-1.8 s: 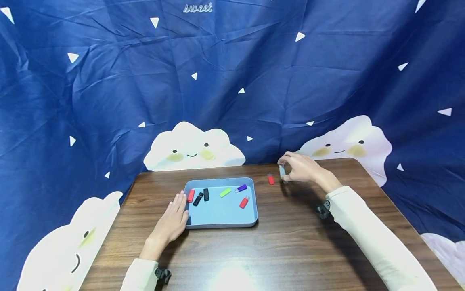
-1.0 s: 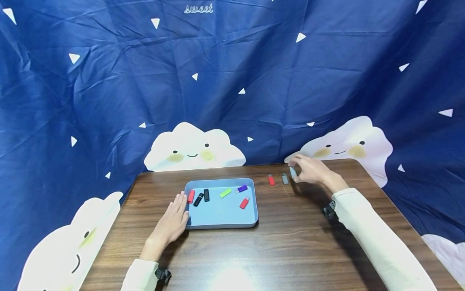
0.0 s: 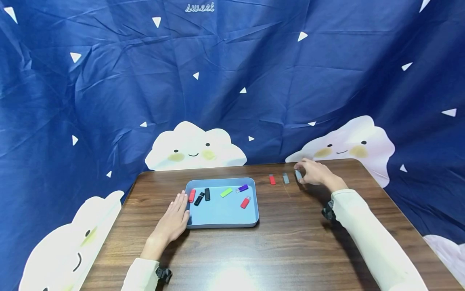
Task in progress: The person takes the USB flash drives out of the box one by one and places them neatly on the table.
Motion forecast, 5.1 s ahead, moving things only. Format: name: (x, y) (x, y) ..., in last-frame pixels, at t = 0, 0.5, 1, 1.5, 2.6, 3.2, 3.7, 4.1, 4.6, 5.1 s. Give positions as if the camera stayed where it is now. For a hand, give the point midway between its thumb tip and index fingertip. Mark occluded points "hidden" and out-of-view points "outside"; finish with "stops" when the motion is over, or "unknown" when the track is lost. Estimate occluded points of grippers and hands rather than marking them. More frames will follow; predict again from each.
right hand: (302, 175) (302, 175) (302, 177) (302, 177) (300, 175) (286, 175) (268, 181) (260, 186) (252, 192) (249, 198)

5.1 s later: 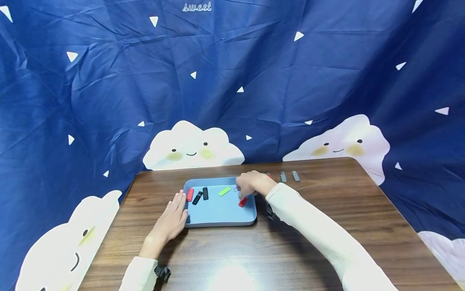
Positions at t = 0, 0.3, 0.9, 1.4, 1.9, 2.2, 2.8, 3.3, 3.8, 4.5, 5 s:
red USB flash drive: (243, 202) (243, 202) hidden hidden hidden (230, 199) (231, 196) (234, 193) (239, 191) (246, 187) (253, 184)
right hand: (247, 197) (247, 198) (247, 200) (244, 199) (238, 200) (236, 200) (237, 197) (239, 194) (244, 193) (250, 188) (258, 185)

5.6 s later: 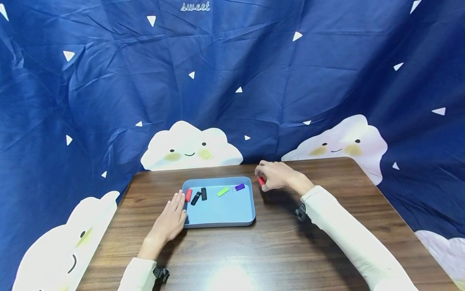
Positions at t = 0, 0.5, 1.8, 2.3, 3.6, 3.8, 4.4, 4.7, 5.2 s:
red USB flash drive: (261, 180) (268, 177) (289, 176) (295, 176) (304, 174) stops
right hand: (266, 182) (273, 178) (293, 176) (299, 176) (307, 176) (308, 176) (310, 176) stops

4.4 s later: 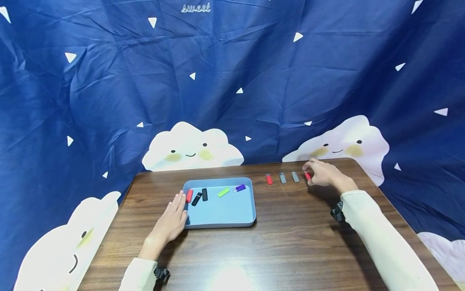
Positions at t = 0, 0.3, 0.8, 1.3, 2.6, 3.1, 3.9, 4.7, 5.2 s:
right hand: (311, 177) (311, 175) (313, 175) (312, 174) (310, 176) (311, 175) (303, 168) (280, 170) (265, 171)

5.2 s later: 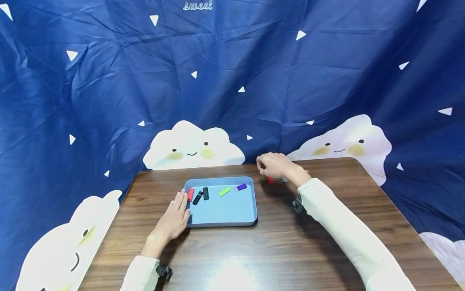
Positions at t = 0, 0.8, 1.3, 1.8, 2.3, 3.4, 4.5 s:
purple USB flash drive: (241, 188) (241, 188) (241, 188) (241, 188) hidden (233, 196) (233, 195)
right hand: (267, 170) (250, 178) (247, 183) (247, 186) (240, 191) (237, 196) (238, 197)

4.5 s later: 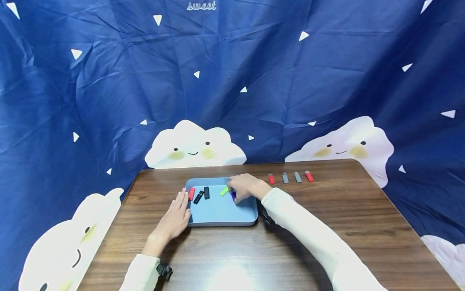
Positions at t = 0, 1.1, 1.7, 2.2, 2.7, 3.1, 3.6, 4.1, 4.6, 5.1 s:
purple USB flash drive: (234, 195) (243, 188) (249, 185) (258, 182) (267, 181) (272, 180) (280, 180) (290, 180) (299, 179) (307, 178)
right hand: (239, 197) (247, 190) (254, 186) (263, 184) (271, 182) (276, 181) (283, 180) (294, 180) (303, 180) (310, 179)

